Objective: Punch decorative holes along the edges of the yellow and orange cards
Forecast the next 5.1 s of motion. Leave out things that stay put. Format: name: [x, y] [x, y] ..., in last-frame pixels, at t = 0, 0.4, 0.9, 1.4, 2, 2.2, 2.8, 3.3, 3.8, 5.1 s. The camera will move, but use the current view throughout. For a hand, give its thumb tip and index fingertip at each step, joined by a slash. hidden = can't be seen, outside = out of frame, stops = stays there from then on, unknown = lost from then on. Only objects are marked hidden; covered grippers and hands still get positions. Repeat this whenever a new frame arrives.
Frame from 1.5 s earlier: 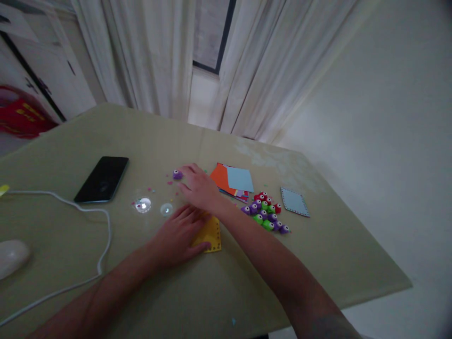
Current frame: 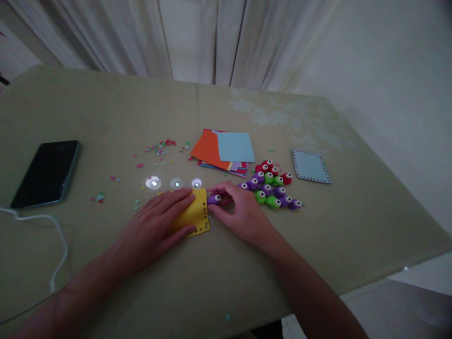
purple craft punch: [215, 200] [213, 199] [211, 206] [206, 202] [205, 203] [205, 203] [205, 202] [204, 203] [204, 203] [229, 188]
right hand: [210, 206]/[208, 194] [208, 206]/[209, 196] [209, 214]/[208, 204] [209, 205]/[202, 197] [209, 206]/[201, 197] [209, 206]/[200, 197] [209, 206]/[201, 197] [204, 198]/[204, 193] [199, 202]/[207, 194] [222, 193]/[220, 189]

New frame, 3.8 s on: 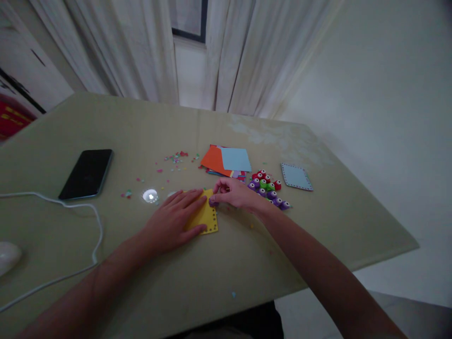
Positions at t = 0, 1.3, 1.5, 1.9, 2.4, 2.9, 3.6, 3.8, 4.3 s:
yellow card: [202, 212] [202, 212] [202, 212] [202, 212] [203, 226] [206, 249] [202, 249] stops
purple craft punch: [213, 202] [233, 190] hidden hidden hidden hidden hidden hidden hidden
bunch of red, green and purple craft punches: [267, 188] [267, 188] [267, 188] [267, 188] [273, 190] [265, 192] [268, 196] [267, 201] [241, 212]
left hand: [204, 226]/[208, 198] [203, 225]/[208, 199] [205, 225]/[208, 197] [205, 224]/[207, 196] [206, 238]/[211, 208] [228, 250]/[232, 215] [273, 211]/[276, 185] [271, 216]/[279, 191] [244, 229]/[255, 197]
right hand: [209, 200]/[215, 194] [227, 194]/[225, 191] [233, 189]/[232, 185] [237, 195]/[232, 186] [255, 198]/[251, 184] [285, 186]/[281, 175] [274, 182]/[265, 174] [272, 190]/[265, 179] [240, 202]/[241, 185]

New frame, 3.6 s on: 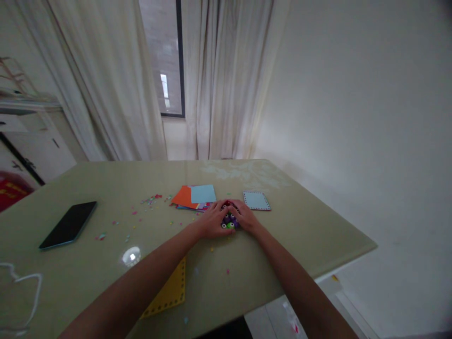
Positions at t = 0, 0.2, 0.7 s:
bunch of red, green and purple craft punches: [229, 219] [228, 224] [203, 236]
left hand: [233, 232]/[234, 209] [232, 237]/[236, 213] [205, 253]/[214, 221]
right hand: [229, 206]/[225, 201] [226, 212]/[224, 205] [198, 226]/[201, 212]

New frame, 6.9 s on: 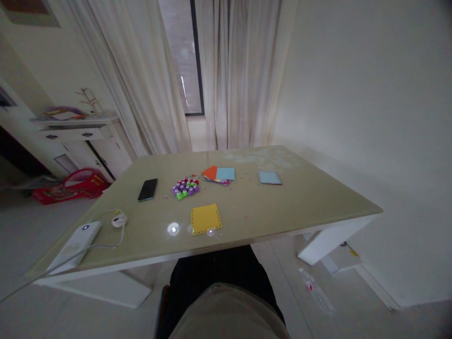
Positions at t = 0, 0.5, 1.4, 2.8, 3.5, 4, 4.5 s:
purple craft punch: hidden hidden [191, 194] [209, 193] stops

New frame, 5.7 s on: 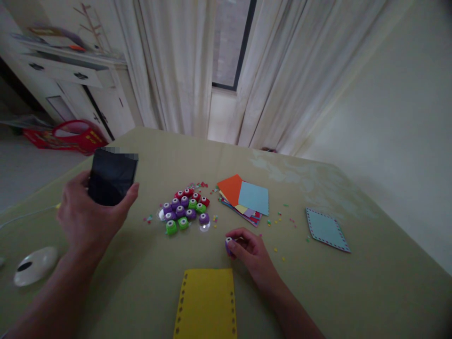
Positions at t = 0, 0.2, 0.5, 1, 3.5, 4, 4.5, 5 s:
purple craft punch: [230, 246] [230, 246] [230, 245] [230, 245] [230, 245] [236, 237] [249, 243] [253, 243]
black smartphone: [112, 183] [111, 182] [107, 182] [101, 181] [113, 185] [124, 199] [123, 204] [123, 209]
left hand: [136, 184]/[90, 169] [135, 184]/[85, 170] [133, 183]/[77, 170] [130, 183]/[70, 171] [133, 185]/[92, 172] [146, 194]/[115, 190] unknown
right hand: [227, 241]/[226, 239] [227, 241]/[226, 239] [227, 241]/[226, 239] [227, 241]/[226, 239] [227, 241]/[227, 239] [232, 241]/[233, 230] [245, 246]/[244, 237] [251, 247]/[250, 237]

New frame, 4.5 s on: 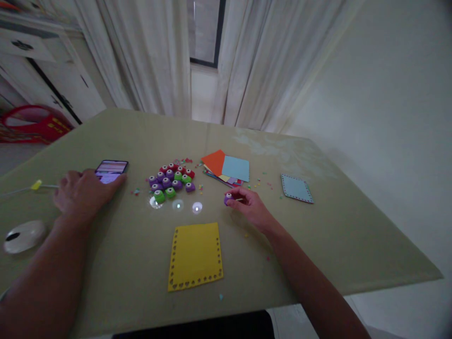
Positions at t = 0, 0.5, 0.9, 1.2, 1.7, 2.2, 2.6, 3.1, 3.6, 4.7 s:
yellow card: [196, 254] [196, 254] [191, 241] [189, 239] [200, 240] [200, 245] [195, 245] [194, 234] [194, 233] [201, 225]
purple craft punch: [229, 199] [233, 200] [229, 200] [221, 204] [217, 206] [217, 208] [215, 214] [218, 212] [216, 210] [218, 207]
right hand: [225, 201]/[225, 196] [231, 202]/[231, 196] [226, 205]/[227, 198] [218, 208]/[219, 200] [215, 211]/[217, 202] [215, 213]/[214, 204] [213, 219]/[211, 212] [215, 216]/[214, 209] [216, 212]/[214, 208] [220, 210]/[217, 205]

